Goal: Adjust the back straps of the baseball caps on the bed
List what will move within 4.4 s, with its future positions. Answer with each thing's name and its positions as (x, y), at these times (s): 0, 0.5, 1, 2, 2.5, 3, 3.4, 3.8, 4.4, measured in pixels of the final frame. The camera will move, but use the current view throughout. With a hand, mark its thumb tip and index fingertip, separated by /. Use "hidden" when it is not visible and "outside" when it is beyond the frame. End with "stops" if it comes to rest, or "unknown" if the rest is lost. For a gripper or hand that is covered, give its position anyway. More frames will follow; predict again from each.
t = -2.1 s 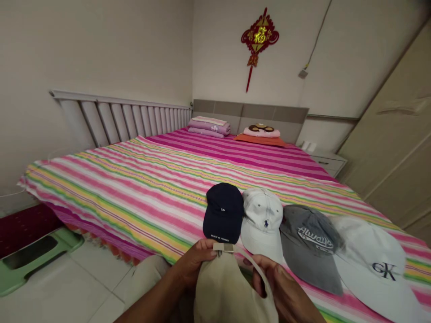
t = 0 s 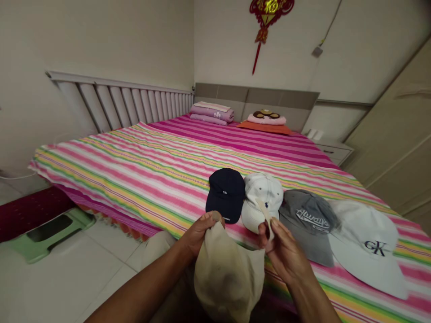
beige baseball cap: (228, 271) (217, 260) (213, 238) (182, 186) stops
navy baseball cap: (226, 194) (226, 194) (226, 194) (225, 194) (219, 199) (221, 252) (229, 272) (227, 285) (221, 282)
left hand: (216, 220)/(216, 225) (211, 205)/(213, 208) unknown
right hand: (268, 221)/(266, 227) (252, 244)/(255, 244) (245, 207)/(245, 210) (231, 218)/(230, 221) (232, 225)/(233, 229) (282, 259)/(248, 255) (250, 234)/(250, 247) (246, 237)/(245, 251) (262, 223)/(261, 239)

